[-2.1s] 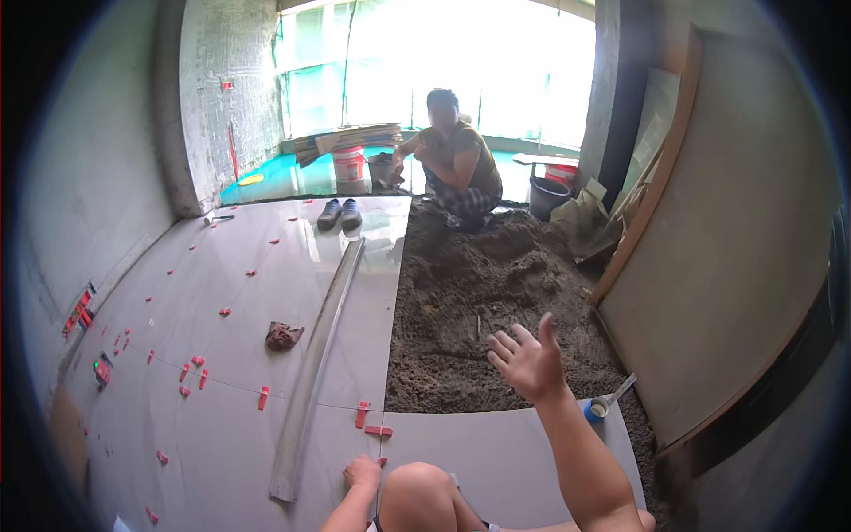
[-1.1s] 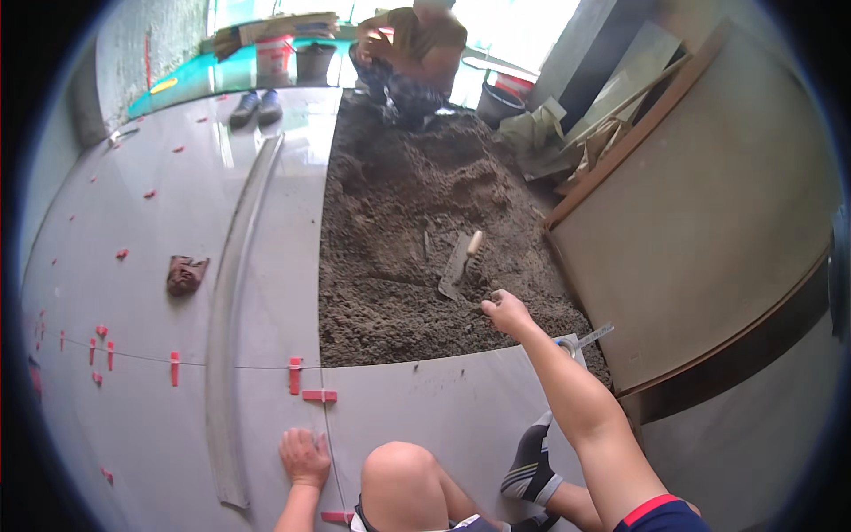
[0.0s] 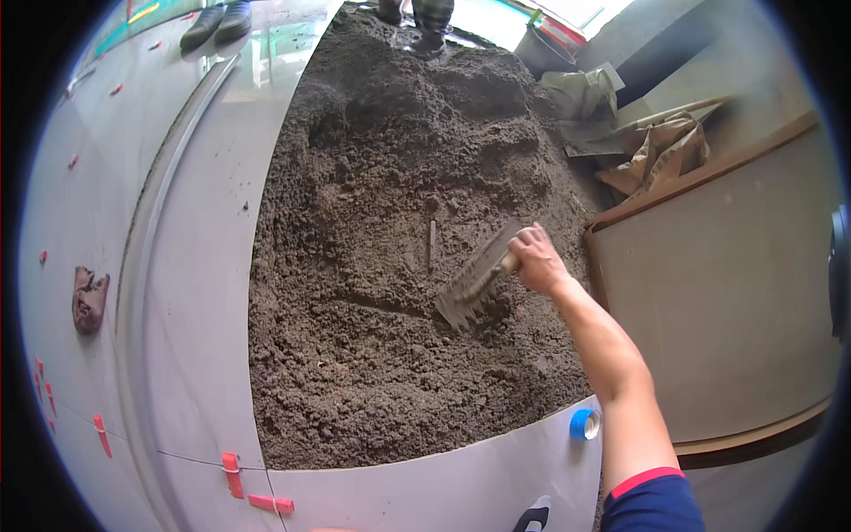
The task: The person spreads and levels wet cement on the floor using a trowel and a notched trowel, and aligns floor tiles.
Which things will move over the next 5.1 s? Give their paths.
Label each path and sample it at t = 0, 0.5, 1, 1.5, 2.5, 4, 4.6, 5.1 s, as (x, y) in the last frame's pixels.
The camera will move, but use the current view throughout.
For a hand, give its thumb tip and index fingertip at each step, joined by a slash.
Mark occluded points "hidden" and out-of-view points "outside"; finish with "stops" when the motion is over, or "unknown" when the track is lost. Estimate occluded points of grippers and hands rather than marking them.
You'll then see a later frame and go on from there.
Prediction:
notched trowel with wooden handle: (481, 275) (478, 261) (528, 239) (738, 494) outside (628, 474) outside (586, 515)
left hand: outside/(254, 531) (274, 526)/(255, 518) (268, 528)/(243, 517) (251, 494)/(229, 480) (455, 503)/(451, 478) (385, 506)/(361, 478) (363, 425)/(322, 415) (360, 421)/(315, 407)
right hand: (522, 257)/(518, 244) (519, 257)/(518, 269) (541, 254)/(535, 265) unknown

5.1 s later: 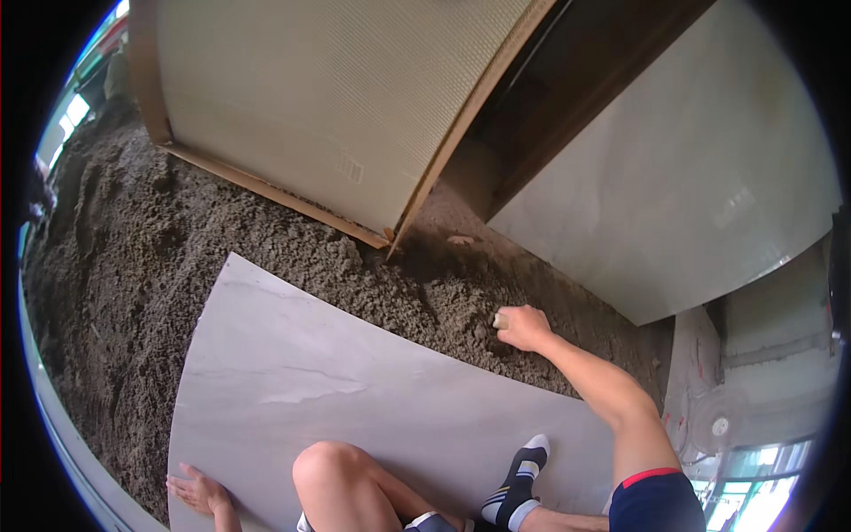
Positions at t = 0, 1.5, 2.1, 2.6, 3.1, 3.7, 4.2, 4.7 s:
notched trowel with wooden handle: (500, 321) (499, 301) (490, 293) (204, 200) (641, 340) (671, 383) (664, 380) (634, 376)
left hand: (183, 463)/(167, 479) (181, 465)/(165, 476) (190, 467)/(170, 475) (198, 462)/(176, 470) (199, 434)/(177, 426) (225, 370)/(205, 358) (256, 356)/(239, 344) (310, 413)/(273, 419)
right hand: (504, 331)/(506, 323) (502, 307)/(507, 298) (496, 308)/(497, 294) (263, 204)/(280, 196) (669, 375)/(665, 361) (677, 403)/(676, 394) (673, 394)/(673, 387) (632, 394)/(632, 391)

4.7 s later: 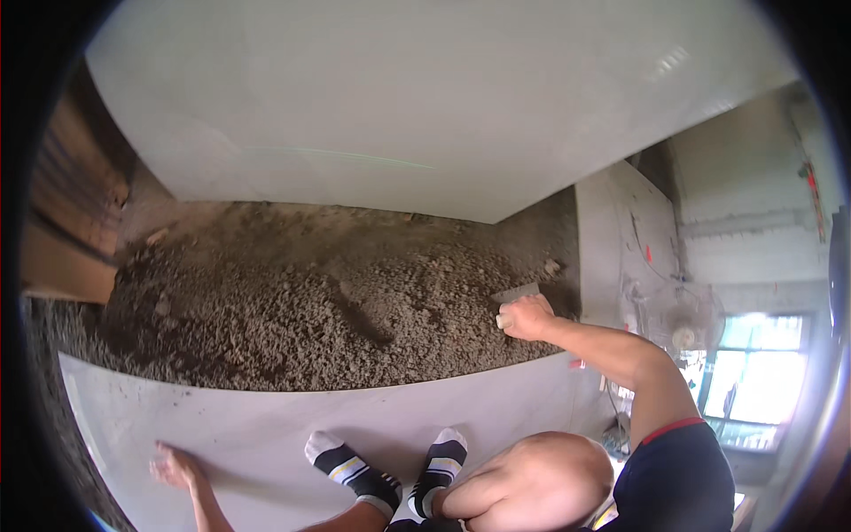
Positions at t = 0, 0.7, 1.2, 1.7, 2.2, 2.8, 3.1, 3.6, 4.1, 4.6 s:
notched trowel with wooden handle: (513, 301) (448, 317) (74, 401) (320, 266) (502, 264) (421, 316) (393, 298) hidden (357, 241) (407, 223)
left hand: (172, 441)/(157, 455) (160, 433)/(150, 455) (180, 416)/(163, 434) (180, 409)/(158, 425) (169, 423)/(140, 429) unknown
right hand: (514, 331)/(516, 325) (462, 325)/(468, 312) (91, 407)/(89, 382) (377, 294)/(372, 265) (516, 295)/(521, 278) (429, 327)/(426, 314) (408, 315)/(407, 299) unknown

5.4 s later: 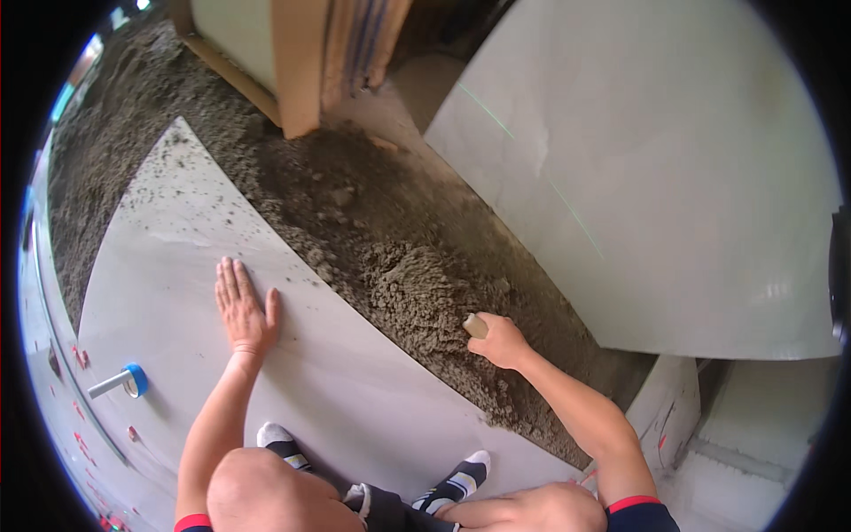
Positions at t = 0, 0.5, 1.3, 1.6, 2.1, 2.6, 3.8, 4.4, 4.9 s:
notched trowel with wooden handle: (469, 326) (224, 165) (598, 381) (612, 407) (604, 392) (575, 416) (252, 178) (468, 252) (587, 440)
left hand: (269, 291)/(234, 261) (302, 292)/(260, 263) (262, 280)/(232, 251) (244, 277)/(224, 242) (236, 274)/(208, 232) (247, 287)/(213, 245) (298, 301)/(259, 266) (286, 296)/(253, 263) (241, 274)/(225, 244)
right hand: (470, 343)/(477, 329) (250, 186)/(276, 181) (598, 414)/(600, 403) (602, 435)/(610, 423) (592, 403)/(598, 401) (569, 436)/(569, 432) (283, 208)/(309, 206) (505, 301)/(516, 284) (579, 429)/(575, 429)

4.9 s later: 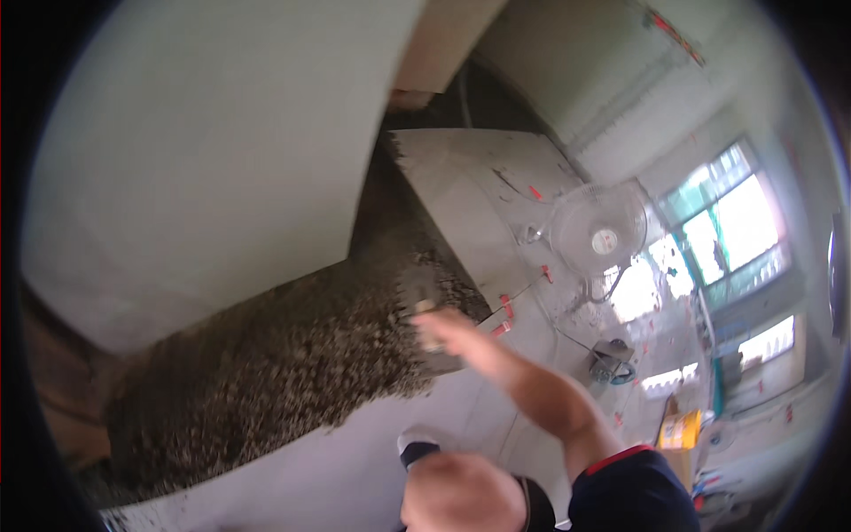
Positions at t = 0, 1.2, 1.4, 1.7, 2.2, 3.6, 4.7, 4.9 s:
notched trowel with wooden handle: (425, 317) (365, 298) stops
left hand: (200, 531)/(185, 529) (486, 341)/(467, 339) (482, 343)/(469, 331) (485, 323)/(471, 295) (483, 328)/(472, 305) (467, 309)/(486, 286) (467, 343)/(453, 328) (470, 345)/(455, 328)
right hand: (414, 319)/(418, 319) (537, 348)/(552, 338) unknown

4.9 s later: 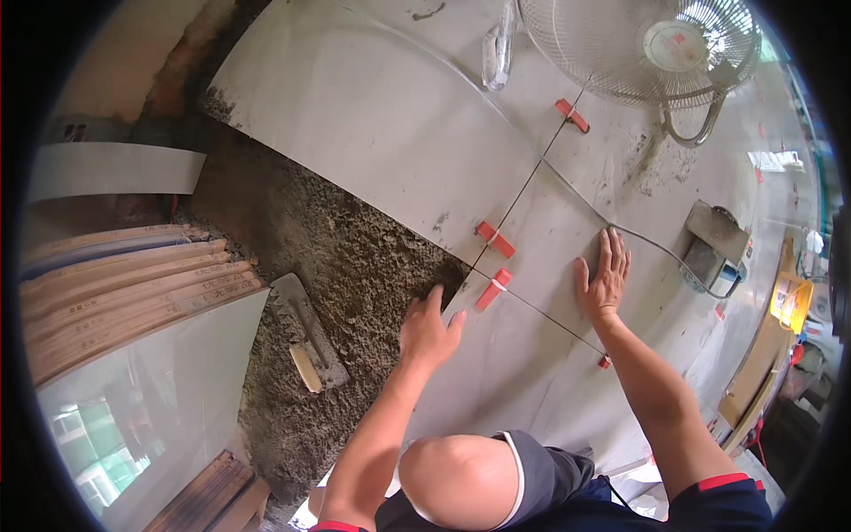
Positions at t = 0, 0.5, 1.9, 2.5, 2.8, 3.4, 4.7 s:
notched trowel with wooden handle: (306, 335) (306, 335) (306, 335) (306, 335) (306, 335) (306, 335) (390, 276)
left hand: (459, 315)/(434, 288) (446, 334)/(423, 313) (480, 272)/(433, 262) (472, 253)/(421, 237) (438, 226)/(401, 196) (452, 324)/(437, 274) (322, 446)/(316, 443)

